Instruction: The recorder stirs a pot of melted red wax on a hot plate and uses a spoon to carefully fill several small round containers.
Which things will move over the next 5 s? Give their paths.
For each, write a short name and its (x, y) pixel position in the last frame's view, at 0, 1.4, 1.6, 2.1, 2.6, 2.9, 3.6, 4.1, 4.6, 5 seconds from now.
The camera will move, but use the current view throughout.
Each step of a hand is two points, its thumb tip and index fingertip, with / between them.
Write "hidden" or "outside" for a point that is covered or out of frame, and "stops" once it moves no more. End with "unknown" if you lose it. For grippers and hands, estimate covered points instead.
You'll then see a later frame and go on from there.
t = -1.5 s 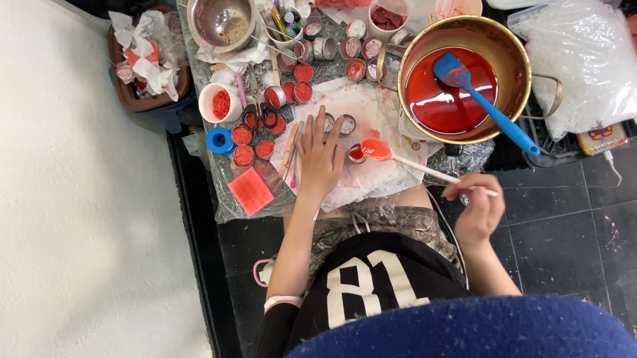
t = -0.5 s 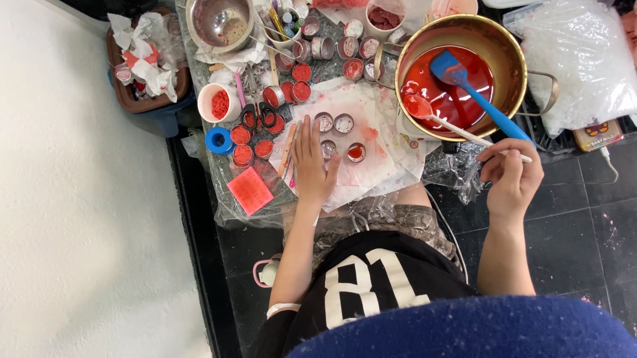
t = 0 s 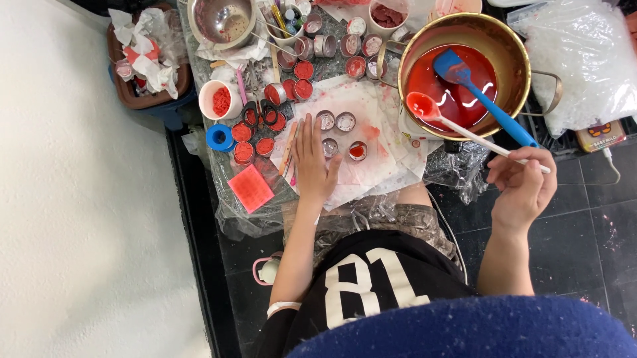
long white plastic spoon: (472, 136) (396, 169) (401, 167) (484, 144) (482, 125) (465, 131) (470, 133) (461, 141) (408, 165) (401, 166)
right hand: (539, 160)/(515, 161) (435, 198)/(424, 194) (444, 191)/(432, 185) (549, 174)/(525, 169) (522, 152)/(506, 153) (519, 145)/(496, 149) (531, 155)/(509, 157) (522, 161)/(500, 162) (460, 176)/(442, 176) (441, 186)/(428, 183)

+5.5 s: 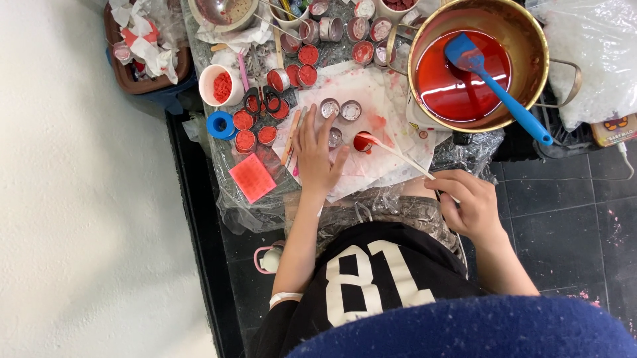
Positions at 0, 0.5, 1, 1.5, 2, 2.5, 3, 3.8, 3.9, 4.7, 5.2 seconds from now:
long white plastic spoon: (406, 160) (428, 155) (497, 123) (475, 112) stops
left hand: (349, 145)/(332, 114) (342, 146)/(335, 117) (362, 156)/(356, 127) (360, 151)/(353, 129) (361, 152)/(354, 130) (360, 151)/(353, 130) (357, 148)/(351, 126) (356, 149)/(346, 128) (358, 149)/(348, 128) (359, 150)/(351, 129) (354, 148)/(344, 127)
right hand: (444, 192)/(431, 183) (482, 170)/(461, 168) (558, 157)/(532, 151) (501, 155)/(533, 138) (384, 170)/(383, 158) (384, 166)/(376, 161) (384, 168)/(379, 161) (369, 151)/(368, 142) (367, 150)/(366, 143) (369, 149)/(365, 147) (412, 142)/(415, 137)

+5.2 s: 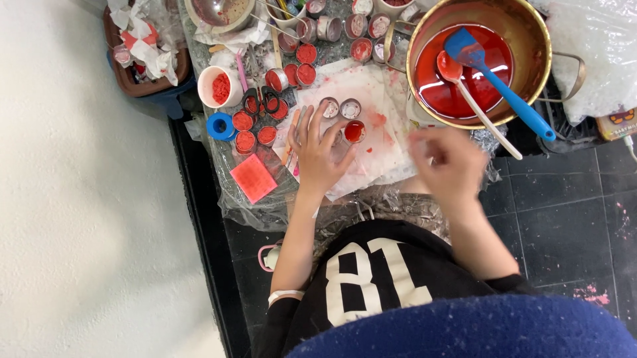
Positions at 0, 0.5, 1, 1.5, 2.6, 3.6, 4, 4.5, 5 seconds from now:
thin metal tool with pink handle: (298, 159) (298, 159) (298, 159) (293, 153) (396, 156) (388, 157) stops
left hand: (355, 146)/(345, 125) (355, 146)/(346, 125) (304, 159)/(298, 156) (298, 157)/(291, 160) (375, 162)/(367, 148) (375, 160)/(369, 141) stops
right hand: (413, 140)/(417, 135) (463, 103)/(458, 93) (464, 103)/(458, 95) (459, 103)/(458, 98) (398, 158)/(398, 150) (394, 157)/(390, 152) stops

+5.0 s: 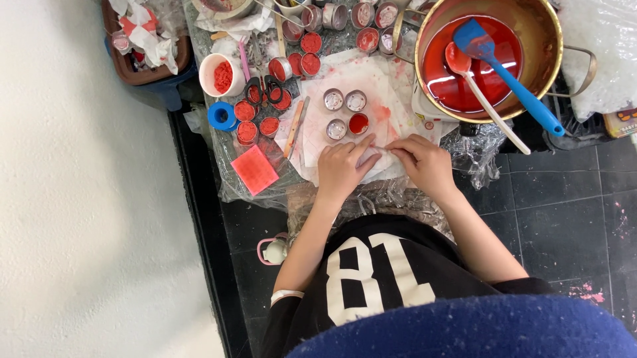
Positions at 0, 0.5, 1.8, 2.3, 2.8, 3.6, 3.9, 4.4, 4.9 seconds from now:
thin metal tool with pink handle: (390, 151) (424, 146) (485, 119) (481, 117) (438, 133) (390, 151) (388, 152) (394, 153) (456, 148)
left hand: (378, 156)/(372, 135) (383, 148)/(376, 128) (448, 85)/(441, 82) (438, 81)/(455, 68) (422, 91)/(423, 88) (374, 160)/(371, 140) (374, 159)/(370, 139) (378, 159)/(374, 141) (435, 140)/(437, 133)
right hand: (394, 151)/(390, 146) (428, 151)/(427, 144) (485, 118)/(488, 113) (480, 122)/(484, 115) (461, 132)/(462, 124) (394, 156)/(391, 150) (392, 156)/(390, 150) (401, 157)/(397, 151) (454, 152)/(457, 145)

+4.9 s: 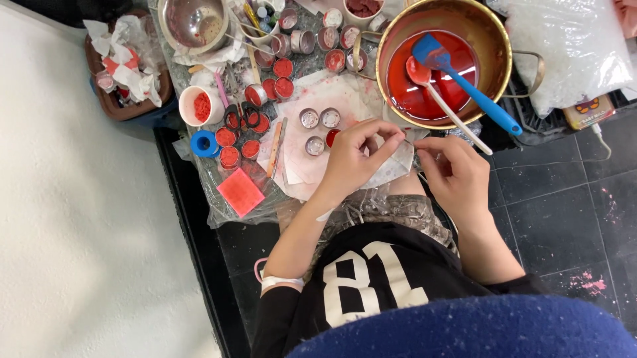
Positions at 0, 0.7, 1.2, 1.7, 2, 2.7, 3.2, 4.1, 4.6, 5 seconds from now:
long white plastic spoon: (445, 107) (445, 107) (445, 107) (445, 107) (447, 95) (441, 98) (457, 112) (453, 119) stops
thin metal tool with pink handle: (418, 147) (433, 140) (382, 153) (288, 168) (280, 158) (283, 164) stops
left hand: (399, 141)/(400, 134) (406, 84)/(401, 82) (362, 112)/(359, 96) (284, 159)/(287, 159) (272, 150)/(267, 153) (338, 146)/(323, 129) (345, 145)/(330, 127) (391, 105)/(395, 97) (398, 107)/(397, 100) (392, 106)/(397, 99)
right hand: (419, 151)/(420, 144) (438, 149)/(440, 139) (383, 161)/(385, 148) (362, 161)/(364, 150) (453, 144)/(481, 124) (477, 115)/(470, 106) (501, 126)/(485, 131) stops

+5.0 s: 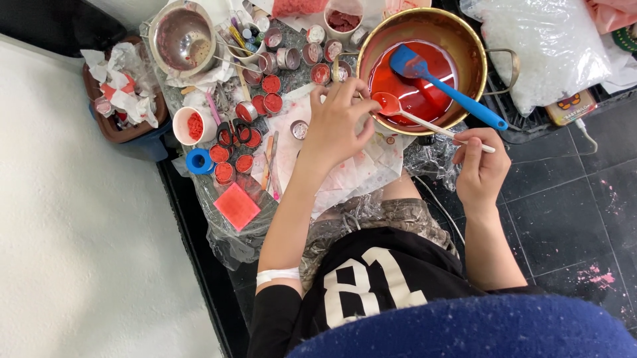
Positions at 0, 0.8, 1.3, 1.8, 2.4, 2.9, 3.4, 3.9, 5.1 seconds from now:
long white plastic spoon: (430, 125) (431, 126) (434, 125) (459, 120) (434, 126) (421, 130) (373, 153) (365, 157) (424, 149)
left hand: (371, 118)/(375, 112) (382, 107)/(377, 104) (372, 105)/(374, 102) (354, 100)/(338, 63) (339, 111)/(326, 79) (311, 161)/(289, 139) (296, 165)/(273, 143) (298, 165)/(273, 143) (296, 168)/(286, 145)
right hand: (475, 135)/(461, 137) (475, 136)/(461, 138) (477, 136)/(463, 138) (496, 137)/(482, 143) (482, 137)/(466, 137) (479, 140)/(460, 139) (422, 156)/(408, 157) (408, 163)/(397, 163) (484, 156)/(463, 158)

